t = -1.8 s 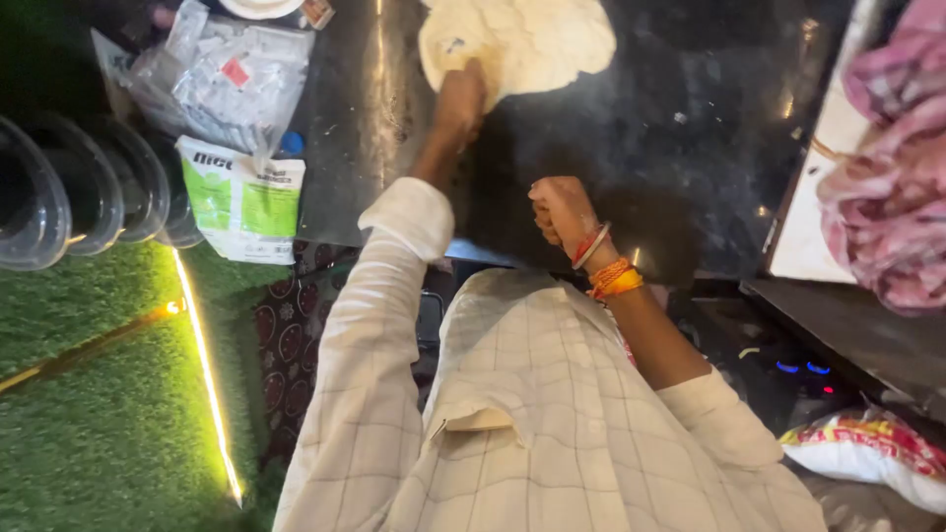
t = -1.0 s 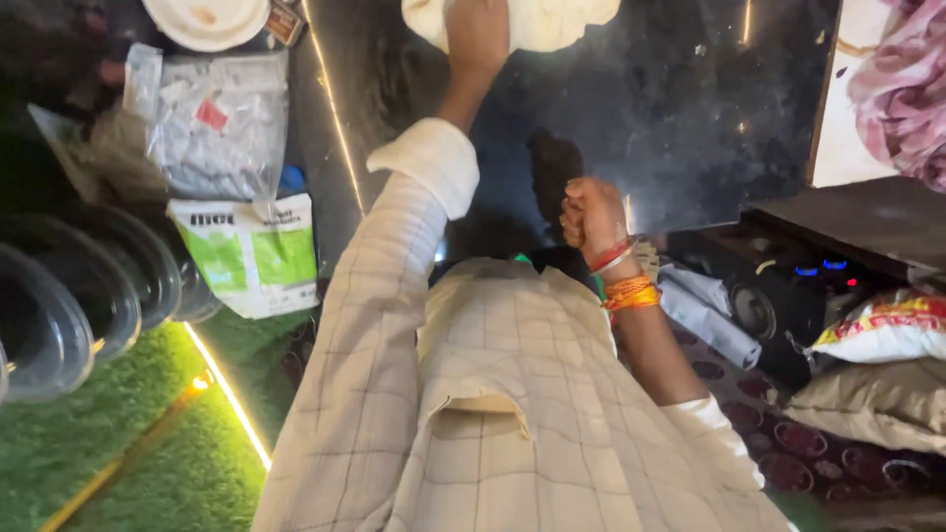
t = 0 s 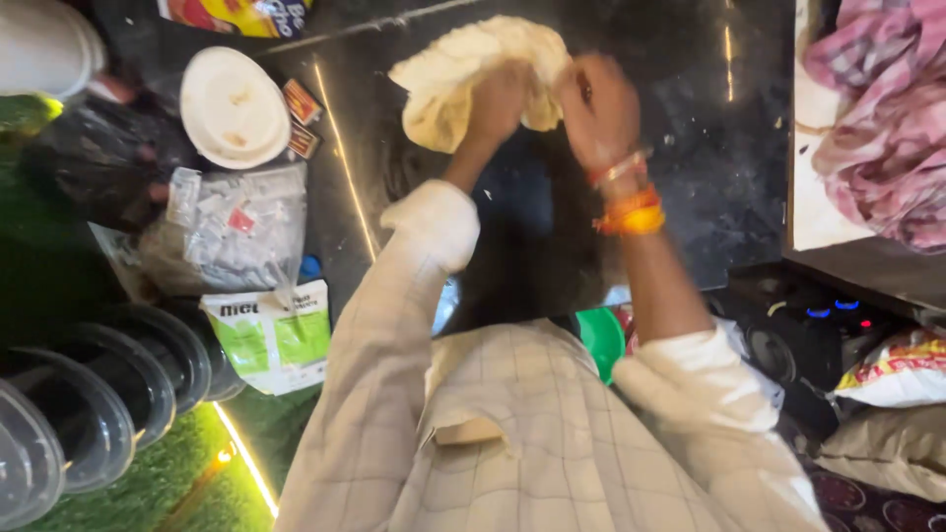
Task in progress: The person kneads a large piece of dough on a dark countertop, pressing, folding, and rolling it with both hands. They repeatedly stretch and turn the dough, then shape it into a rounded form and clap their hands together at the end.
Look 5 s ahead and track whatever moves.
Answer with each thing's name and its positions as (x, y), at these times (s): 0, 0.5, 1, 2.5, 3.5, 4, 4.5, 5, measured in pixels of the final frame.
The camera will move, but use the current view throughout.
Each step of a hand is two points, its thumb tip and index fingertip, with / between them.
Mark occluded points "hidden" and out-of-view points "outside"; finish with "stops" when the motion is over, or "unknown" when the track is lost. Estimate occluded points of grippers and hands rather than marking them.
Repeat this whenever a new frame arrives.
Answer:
pale lump of dough: (482, 81) (514, 121) (513, 150) (521, 200) (513, 236) (499, 144) (522, 273) (520, 245)
left hand: (528, 78)/(526, 78) (513, 171)/(489, 106) (507, 125)/(476, 81) (504, 139)/(508, 150) (472, 181)/(474, 203) (487, 85)/(494, 108) (551, 304)/(541, 308) (511, 264)/(515, 282)
right hand: (562, 80)/(566, 78) (541, 160)/(547, 110) (518, 132)/(529, 88) (516, 182)/(520, 155) (519, 250)/(527, 253) (505, 121)/(511, 132) (564, 284)/(570, 287) (536, 249)/(553, 269)

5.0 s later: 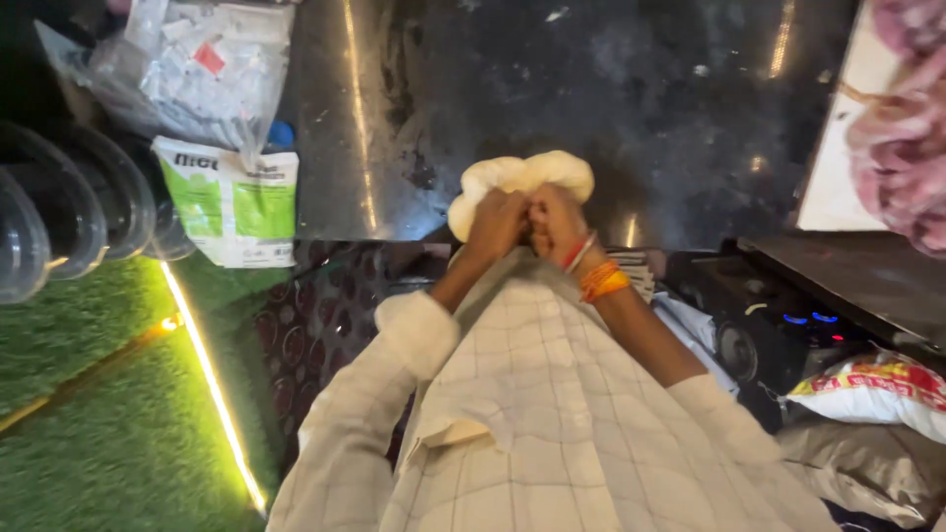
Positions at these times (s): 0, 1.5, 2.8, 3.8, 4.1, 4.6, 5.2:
pale lump of dough: (520, 189) (537, 148) (530, 20) (526, 163) (532, 153) (531, 52) (546, 43)
left hand: (507, 210)/(508, 231) (504, 167)/(483, 135) outside/(533, 12) (537, 194)/(535, 211) (528, 166)/(528, 179) (526, 9)/(528, 35) (553, 67)/(544, 74)
right hand: (537, 195)/(551, 219) (565, 188)/(586, 124) outside/(536, 10) (565, 179)/(579, 202) (540, 162)/(535, 180) outside (548, 67)/(553, 69)

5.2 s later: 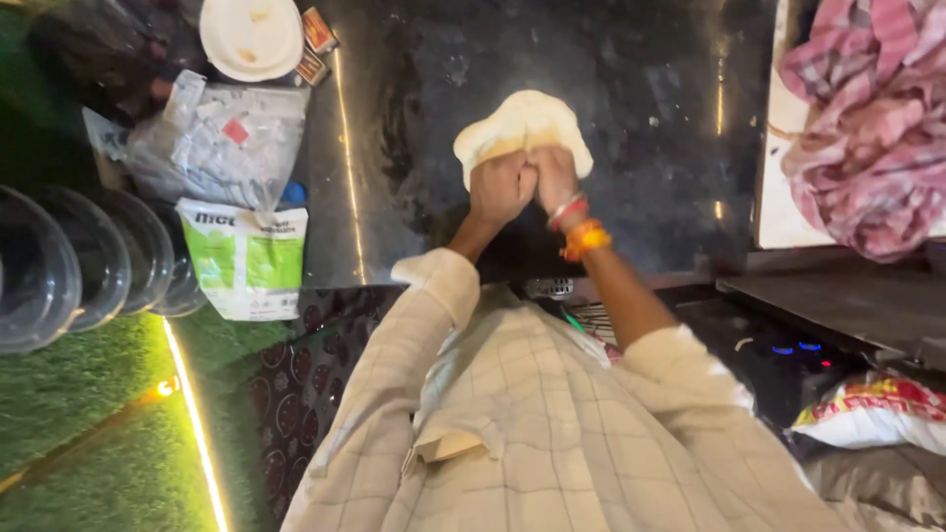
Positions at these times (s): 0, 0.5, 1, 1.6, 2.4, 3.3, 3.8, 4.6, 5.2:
pale lump of dough: (523, 142) (537, 165) (504, 189) (514, 159) (508, 237) (506, 165) (503, 222) (532, 178) (507, 243)
left hand: (531, 167)/(523, 171) (536, 162)/(508, 118) (517, 159)/(509, 146) (519, 85)/(493, 48) (514, 258)/(506, 229) (505, 74)/(463, 34) (490, 199)/(480, 176) (539, 128)/(513, 97) (468, 265)/(414, 218)
right hand: (526, 161)/(531, 160) (549, 117)/(564, 87) (520, 131)/(539, 102) (525, 112)/(532, 107) (515, 245)/(517, 233) (505, 92)/(527, 58) (491, 204)/(499, 200) (535, 134)/(543, 115) (634, 159)/(594, 145)

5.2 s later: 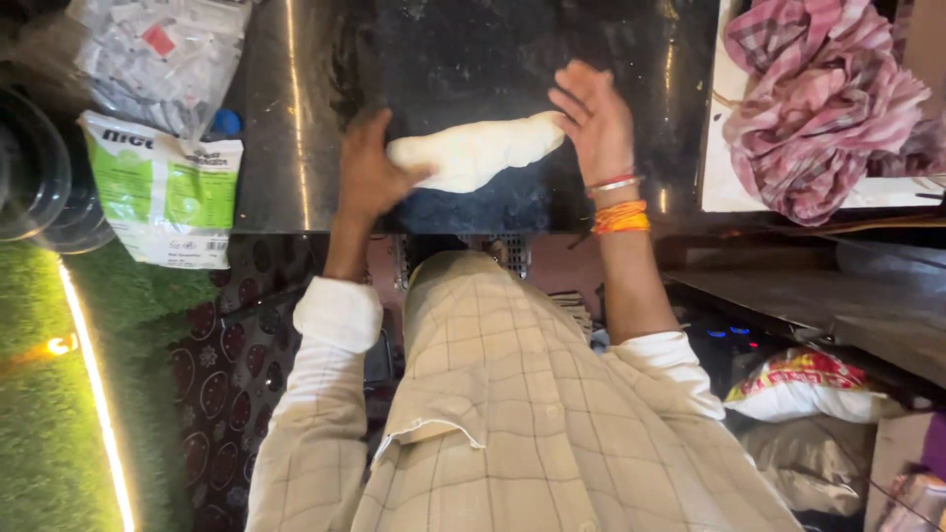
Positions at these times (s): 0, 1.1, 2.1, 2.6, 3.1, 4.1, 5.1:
pale lump of dough: (476, 152) (487, 88) (482, 38) (464, 124) (468, 68) (474, 141) (482, 8)
left hand: (434, 171)/(385, 111) (514, 86)/(465, 46) outside (476, 119)/(484, 106) (474, 56)/(464, 22) (475, 126)/(468, 103) outside
right hand: (610, 77)/(574, 67) (522, 51)/(501, 44) outside (479, 93)/(481, 80) (473, 36)/(482, 26) (471, 123)/(476, 104) outside

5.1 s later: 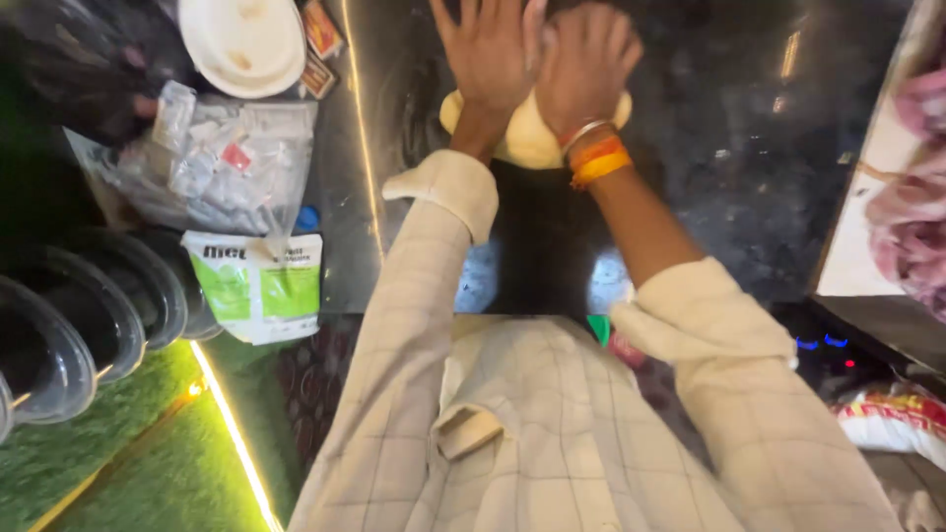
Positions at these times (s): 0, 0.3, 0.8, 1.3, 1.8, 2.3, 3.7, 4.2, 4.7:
pale lump of dough: (534, 124) (528, 179) (543, 276) (548, 279) (555, 228) (561, 234) (584, 220) stops
left hand: (537, 15)/outside (570, 127)/(531, 67) (557, 305)/(525, 240) (555, 306)/(518, 273) (546, 283)/(512, 226) (553, 291)/(513, 238) (573, 285)/(526, 227) (567, 276)/(528, 217) (564, 291)/(536, 227)
right hand: (543, 39)/(554, 24) (549, 143)/(553, 115) (587, 279)/(592, 257) (561, 229)/(586, 207) (594, 129)/(640, 88) unknown

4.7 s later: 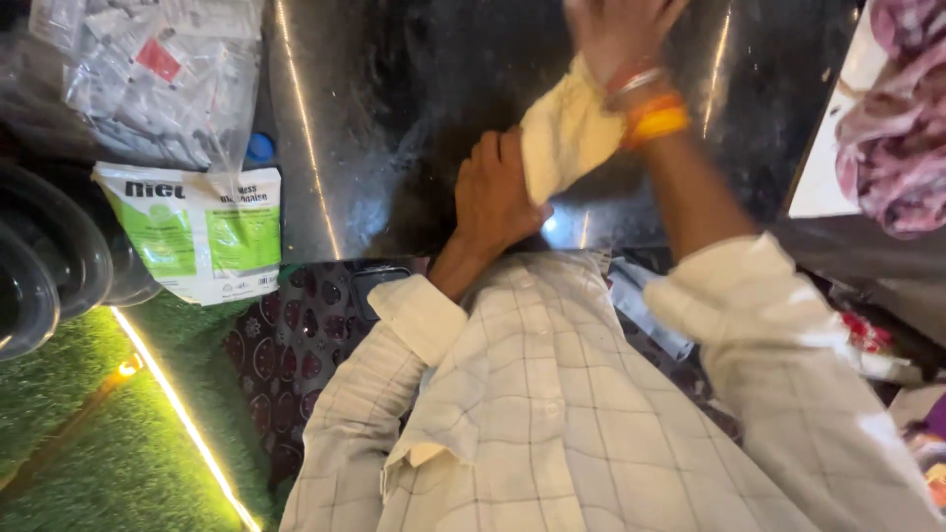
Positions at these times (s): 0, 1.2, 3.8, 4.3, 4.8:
pale lump of dough: (571, 130) (564, 118) (550, 143) (564, 96) (583, 65)
left hand: (543, 206)/(517, 130) (554, 185)/(501, 113) (555, 201)/(500, 138) (557, 168)/(508, 110) (562, 152)/(510, 94)
right hand: (556, 51)/(560, 17) outside (542, 117)/(580, 60) unknown

